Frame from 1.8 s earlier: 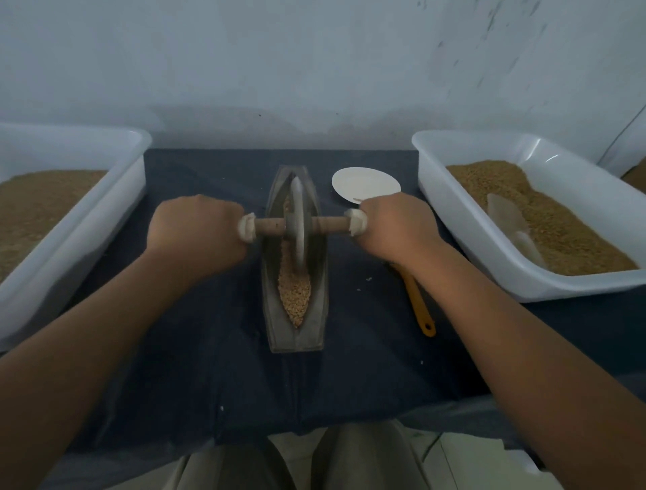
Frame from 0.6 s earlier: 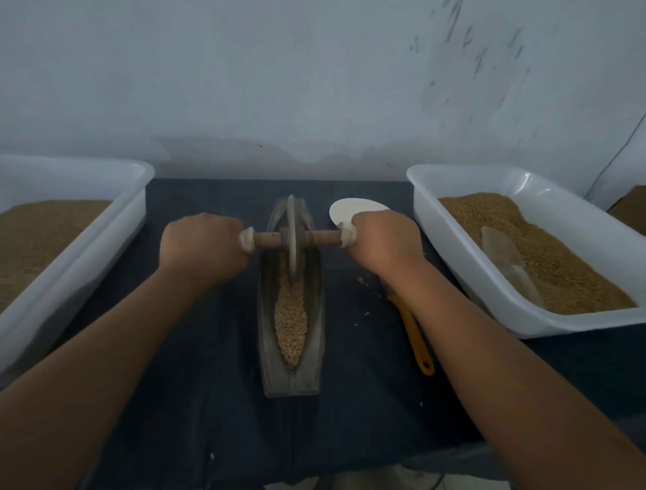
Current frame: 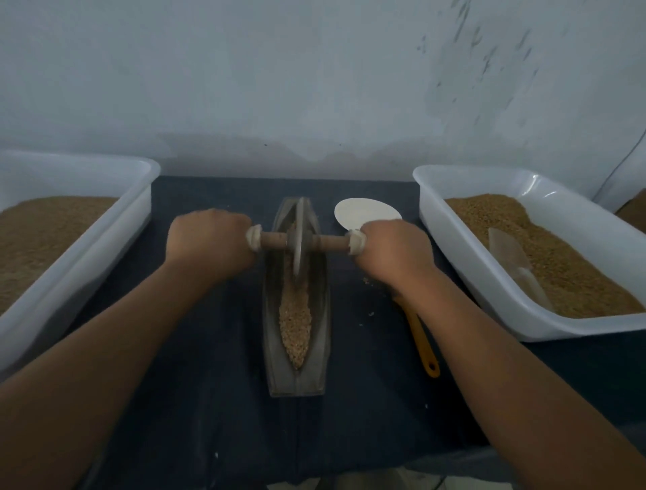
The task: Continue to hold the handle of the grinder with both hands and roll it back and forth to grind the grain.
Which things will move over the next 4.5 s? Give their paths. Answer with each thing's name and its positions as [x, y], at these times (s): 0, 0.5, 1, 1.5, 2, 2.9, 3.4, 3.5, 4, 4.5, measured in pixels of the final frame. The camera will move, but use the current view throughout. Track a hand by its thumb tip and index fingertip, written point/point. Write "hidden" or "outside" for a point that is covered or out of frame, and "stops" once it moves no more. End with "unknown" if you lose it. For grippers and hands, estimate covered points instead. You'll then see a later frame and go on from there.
metal grinding wheel with wooden handle: [300, 240] [298, 263] [303, 282] [299, 286] [298, 262] [301, 252] [298, 273] [298, 246] [304, 277] [302, 285]
left hand: [253, 231]/[234, 246] [245, 259]/[222, 275] [244, 275]/[215, 290] [240, 283]/[211, 295] [244, 259]/[219, 275] [247, 249]/[225, 261] [239, 276]/[214, 289] [246, 246]/[226, 257] [240, 280]/[215, 289] [239, 278]/[212, 294]
right hand: [354, 238]/[369, 253] [356, 261]/[374, 271] [367, 293]/[385, 297] [370, 294]/[387, 297] [362, 264]/[378, 271] [355, 253]/[373, 264] [362, 276]/[379, 281] [354, 245]/[370, 253] [366, 286]/[380, 291] [369, 295]/[385, 298]

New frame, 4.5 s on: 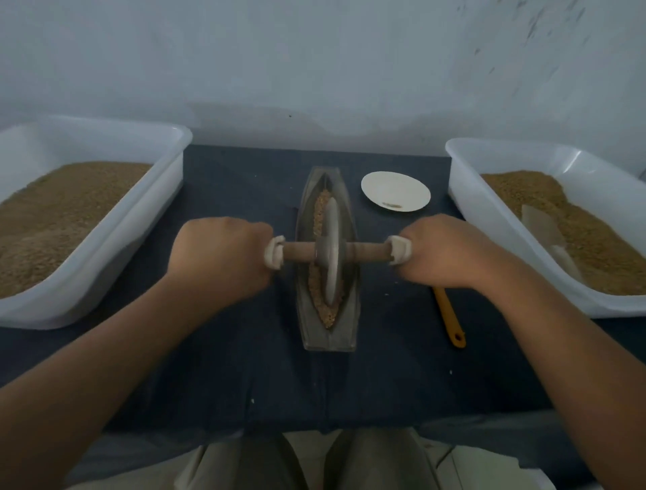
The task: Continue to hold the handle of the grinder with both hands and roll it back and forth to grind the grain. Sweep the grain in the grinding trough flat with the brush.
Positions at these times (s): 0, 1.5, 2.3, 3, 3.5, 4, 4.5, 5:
metal grinding wheel with wooden handle: [331, 252] [329, 243] [313, 223] [288, 189] stops
brush with orange handle: [441, 297] [441, 297] [441, 297] [377, 180] [357, 179] [381, 214] [356, 233] [341, 245]
left hand: [271, 243]/[246, 256] [269, 241]/[247, 251] [265, 232]/[251, 253] [268, 228]/[258, 232] [267, 234]/[254, 238] stops
right hand: [396, 265]/[413, 269] [393, 255]/[408, 260] [425, 248]/[447, 259] [381, 173]/[379, 173] [357, 170]/[364, 185] [382, 174]/[384, 208] [356, 197]/[360, 226] [338, 215]/[342, 243]

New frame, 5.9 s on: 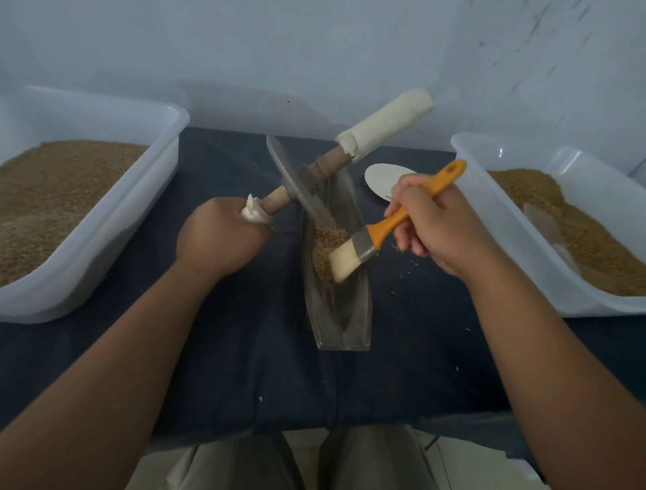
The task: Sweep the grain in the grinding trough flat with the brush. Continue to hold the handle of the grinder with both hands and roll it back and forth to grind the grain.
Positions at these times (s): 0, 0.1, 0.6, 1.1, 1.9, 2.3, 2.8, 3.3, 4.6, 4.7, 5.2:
metal grinding wheel with wooden handle: [302, 183] [302, 182] [302, 189] [316, 208] [339, 222] [336, 231] [333, 198] [332, 192] [337, 192] [335, 208] [334, 192]
brush with orange handle: [394, 220] [396, 232] [453, 217] [447, 261] stops
left hand: [268, 224]/[254, 233] [267, 224]/[254, 233] [272, 228]/[258, 235] [272, 219]/[250, 241] [285, 215]/[265, 224] [272, 238]/[255, 242] [281, 198]/[266, 206] [284, 194]/[266, 198] [295, 187]/[268, 195] [285, 207]/[264, 213] [284, 195]/[265, 200]
right hand: [394, 188]/[387, 217] [398, 198]/[390, 225] [456, 197]/[438, 214] [454, 234]/[441, 201] [386, 227]/[404, 237] [386, 234]/[404, 242] [380, 191]/[399, 210] [382, 187]/[398, 205] [384, 198]/[396, 209] [384, 211]/[399, 226] [384, 188]/[401, 205]

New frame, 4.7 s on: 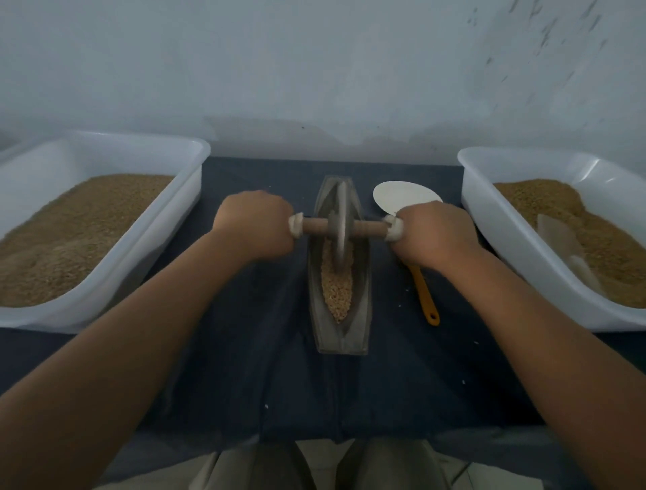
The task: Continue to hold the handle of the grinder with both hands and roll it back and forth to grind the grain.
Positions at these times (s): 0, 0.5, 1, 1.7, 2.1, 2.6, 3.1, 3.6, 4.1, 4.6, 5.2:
metal grinding wheel with wooden handle: [341, 226] [339, 211] [339, 228] [340, 207] [341, 255] [344, 262] [344, 240] [338, 216] [339, 214] [338, 228] [339, 227]
left hand: [293, 227]/[274, 233] [293, 216]/[275, 221] [288, 231]/[270, 237] [292, 212]/[278, 218] [279, 257]/[259, 264] [280, 260]/[257, 267] [287, 242]/[268, 246] [292, 216]/[274, 222] [291, 218]/[277, 221] [287, 230]/[271, 234] [290, 225]/[271, 233]
right hand: [388, 228]/[405, 241] [388, 206]/[405, 221] [389, 227]/[407, 236] [391, 212]/[405, 221] [397, 265]/[416, 267] [403, 269]/[422, 273] [391, 240]/[411, 254] [392, 214]/[408, 226] [388, 215]/[403, 227] [388, 231]/[408, 241] [390, 232]/[406, 241]

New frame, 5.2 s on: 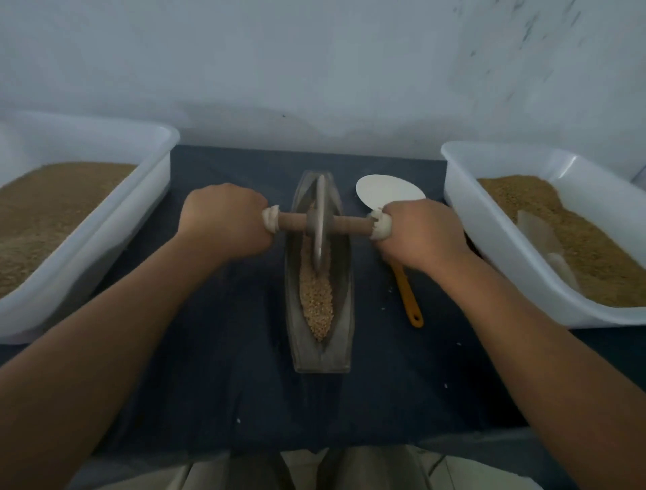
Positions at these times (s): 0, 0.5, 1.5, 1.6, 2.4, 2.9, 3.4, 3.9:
metal grinding wheel with wooden handle: [320, 222] [317, 256] [320, 225] [321, 252] [324, 246] [321, 261] [322, 224] [320, 203]
left hand: [267, 219]/[246, 228] [258, 252]/[229, 266] [262, 230]/[244, 237] [257, 255]/[233, 263] [260, 242]/[234, 252] [257, 254]/[227, 270] [266, 223]/[244, 230] [275, 202]/[252, 208]
right hand: [373, 228]/[389, 237] [382, 262]/[402, 265] [373, 218]/[393, 236] [380, 247]/[404, 260] [379, 251]/[402, 259] [385, 255]/[407, 262] [376, 217]/[394, 235] [378, 205]/[389, 214]

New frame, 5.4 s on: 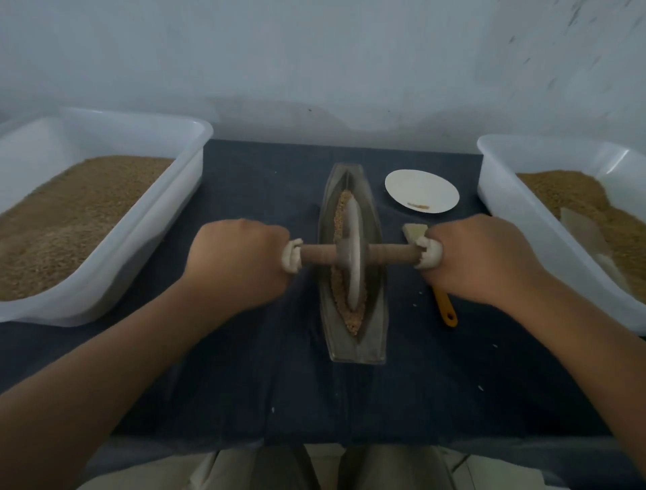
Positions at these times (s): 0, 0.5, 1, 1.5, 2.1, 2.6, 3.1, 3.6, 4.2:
metal grinding wheel with wooden handle: [353, 254] [351, 227] [355, 196] [352, 197] [350, 205] [355, 236] [354, 249] [351, 227] [348, 215]
left hand: [289, 249]/[260, 260] [291, 231]/[272, 238] [316, 195]/[287, 201] [307, 198]/[285, 205] [307, 205]/[281, 211] [294, 234]/[269, 243] [290, 251]/[263, 257] [294, 229]/[274, 237] [294, 218]/[275, 230]
right hand: [422, 262]/[443, 265] [408, 228]/[430, 242] [406, 203]/[422, 214] [406, 210]/[421, 216] [406, 213]/[421, 221] [413, 252]/[431, 257] [420, 256]/[438, 263] [412, 235]/[432, 244] [408, 220]/[423, 228]

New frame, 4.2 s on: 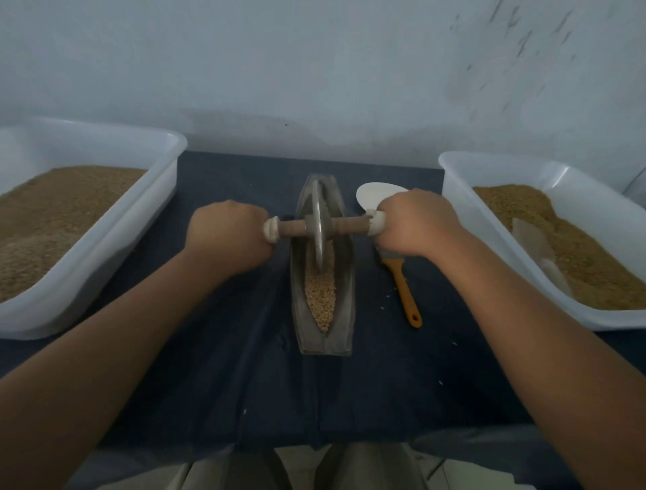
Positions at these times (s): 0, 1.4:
metal grinding wheel with wooden handle: [319, 225] [322, 255]
left hand: [267, 228]/[249, 239] [266, 250]/[240, 260]
right hand: [375, 229]/[389, 237] [384, 269]/[400, 269]

